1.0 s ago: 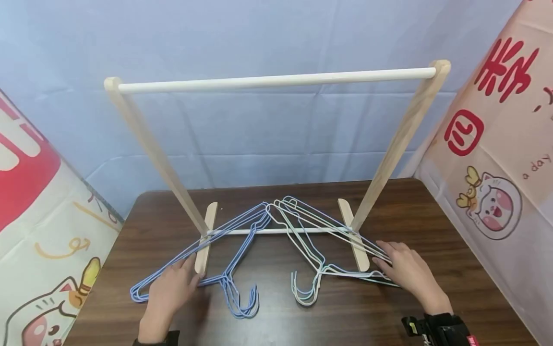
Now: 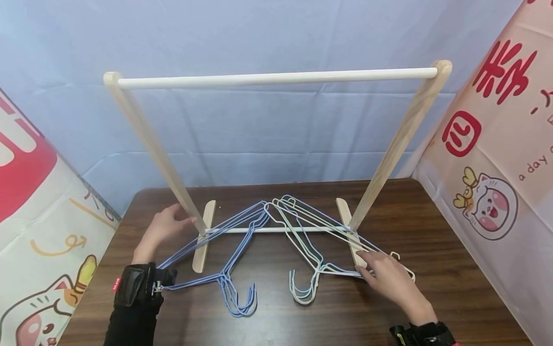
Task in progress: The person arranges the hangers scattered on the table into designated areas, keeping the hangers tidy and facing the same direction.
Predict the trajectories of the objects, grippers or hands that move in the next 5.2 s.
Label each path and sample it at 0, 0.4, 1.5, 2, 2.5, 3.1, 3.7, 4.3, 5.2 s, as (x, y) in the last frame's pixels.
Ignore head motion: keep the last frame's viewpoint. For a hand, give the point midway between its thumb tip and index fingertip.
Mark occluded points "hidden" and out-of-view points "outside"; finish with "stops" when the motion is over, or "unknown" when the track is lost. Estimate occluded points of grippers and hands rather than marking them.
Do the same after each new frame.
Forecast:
left hand: (198, 213) (199, 207) (199, 201) stops
right hand: (363, 259) (360, 262) (341, 273) (339, 271) (333, 269) (327, 269) (341, 258) (351, 243) (354, 239)

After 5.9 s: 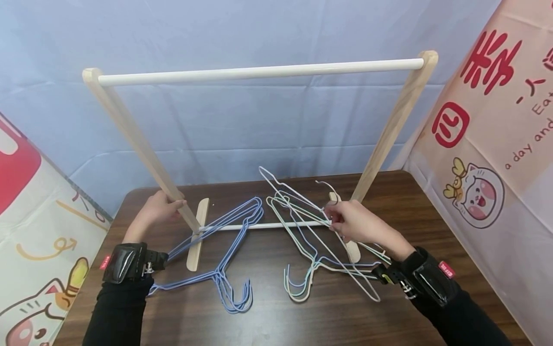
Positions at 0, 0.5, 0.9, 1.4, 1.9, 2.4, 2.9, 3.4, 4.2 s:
white hanger with metal hook: (318, 229) (306, 217) (298, 201) (284, 186) (273, 174) (260, 173) (252, 175) (246, 185) (248, 185)
right hand: (338, 224) (320, 210) (307, 193) (289, 173) (275, 152) (259, 142) (251, 146) stops

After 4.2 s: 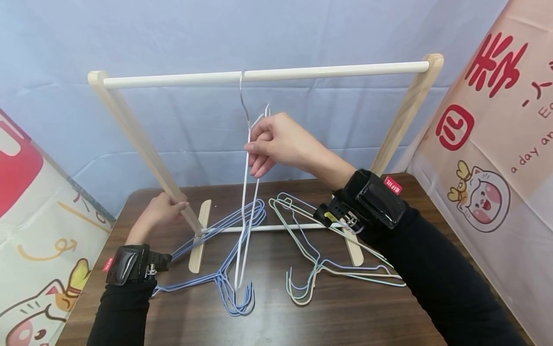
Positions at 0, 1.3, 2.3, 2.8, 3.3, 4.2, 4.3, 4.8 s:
right hand: (253, 150) (291, 180) (315, 230) (328, 254) (333, 265) stops

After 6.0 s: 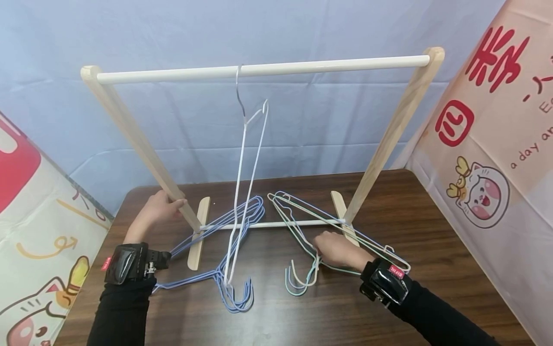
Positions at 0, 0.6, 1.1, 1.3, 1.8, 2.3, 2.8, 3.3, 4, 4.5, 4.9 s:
beige plastic hanger: (325, 226) (320, 225) (331, 223) (332, 222) (334, 222) (335, 221) (336, 220) (335, 218) (332, 216) (327, 210) (321, 200)
right hand: (329, 252) (338, 240) (343, 226) (343, 222) (347, 216) (348, 213) (348, 211) (343, 207) (337, 201) (329, 194) (323, 183)

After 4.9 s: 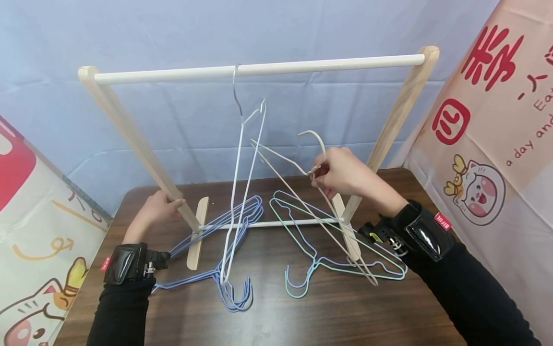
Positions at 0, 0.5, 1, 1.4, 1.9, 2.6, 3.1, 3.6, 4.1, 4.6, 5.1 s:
beige plastic hanger: (317, 199) (317, 195) (312, 188) (312, 184) (310, 182) (305, 176) (297, 173) (295, 171) (287, 172) (274, 176) (267, 180)
right hand: (320, 182) (322, 171) (317, 162) (315, 159) (311, 156) (303, 148) (293, 141) (293, 134) (285, 135) (274, 137) (267, 137)

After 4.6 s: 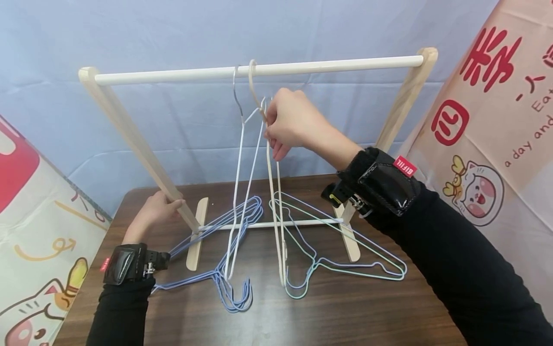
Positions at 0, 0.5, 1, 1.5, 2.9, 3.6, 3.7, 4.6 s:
beige plastic hanger: (273, 177) (266, 181) (254, 184) stops
right hand: (274, 137) (267, 138) (270, 138) (279, 152) (306, 211) (319, 238) (322, 243) (327, 263)

